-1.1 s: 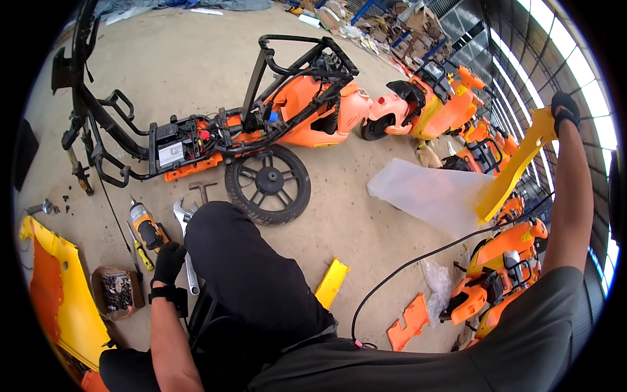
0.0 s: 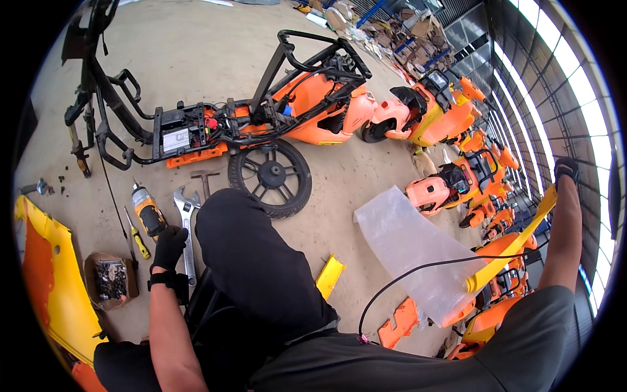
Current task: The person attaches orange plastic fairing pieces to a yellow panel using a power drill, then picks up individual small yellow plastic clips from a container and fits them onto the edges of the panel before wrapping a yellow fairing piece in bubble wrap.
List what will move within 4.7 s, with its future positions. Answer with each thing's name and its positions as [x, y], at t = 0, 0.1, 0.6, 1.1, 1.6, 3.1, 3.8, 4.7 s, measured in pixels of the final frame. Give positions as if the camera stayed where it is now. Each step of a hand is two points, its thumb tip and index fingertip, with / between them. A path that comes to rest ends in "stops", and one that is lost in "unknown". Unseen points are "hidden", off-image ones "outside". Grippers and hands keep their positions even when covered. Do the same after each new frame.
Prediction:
large yellow fairing panel with round hole: [516, 243] [516, 250] [490, 220] [421, 115] [335, 41] [93, 173] [52, 247] [91, 361]
small yellow fairing piece: [329, 278] [329, 278] [329, 278] [329, 278] [329, 278] [327, 282] [255, 184] [142, 110]
translucent bubble wrap bag: [416, 253] [419, 261] [406, 280] [383, 269] stops
left hand: [184, 230]/[184, 236] [184, 229]/[183, 236] [184, 213]/[184, 217] [181, 191]/[180, 188] [166, 172]/[185, 159] [63, 293]/[50, 273] unknown
right hand: [563, 163]/[563, 164] [561, 167]/[562, 167] [522, 153]/[522, 151] [520, 87]/[519, 80] [525, 44]/[519, 34] [314, 299]/[314, 296] [280, 213]/[280, 203] [159, 85]/[158, 95]

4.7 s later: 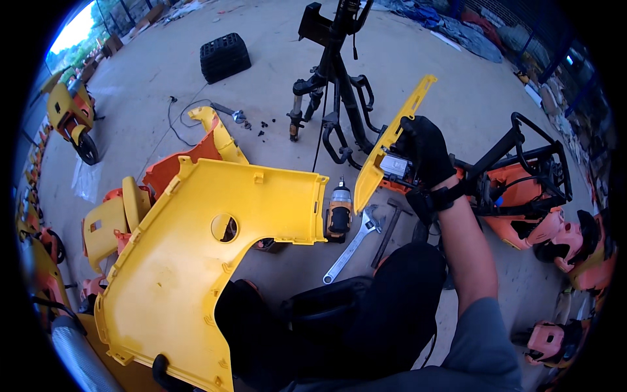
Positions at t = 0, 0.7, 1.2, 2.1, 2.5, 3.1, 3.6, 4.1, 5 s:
large yellow fairing panel with round hole: [186, 255] [182, 266] [178, 257] [163, 256] [161, 257] [177, 258] [185, 254] [189, 257] [176, 223]
small yellow fairing piece: [392, 139] [333, 158] [379, 156] [398, 160] stops
left hand: [156, 352]/[162, 338] [170, 359]/[173, 351] [169, 360]/[176, 354] [172, 367]/[176, 363] [170, 365]/[178, 363] [175, 362]/[184, 351] [207, 369]/[215, 362] outside [196, 131]/[184, 116]
right hand: [406, 118]/[402, 126] [383, 177]/[376, 166] [409, 173]/[404, 166] [409, 168]/[407, 164] [408, 164]/[406, 155] [293, 205]/[283, 199] [289, 173]/[276, 168] [296, 163]/[283, 166] [402, 148]/[400, 150]

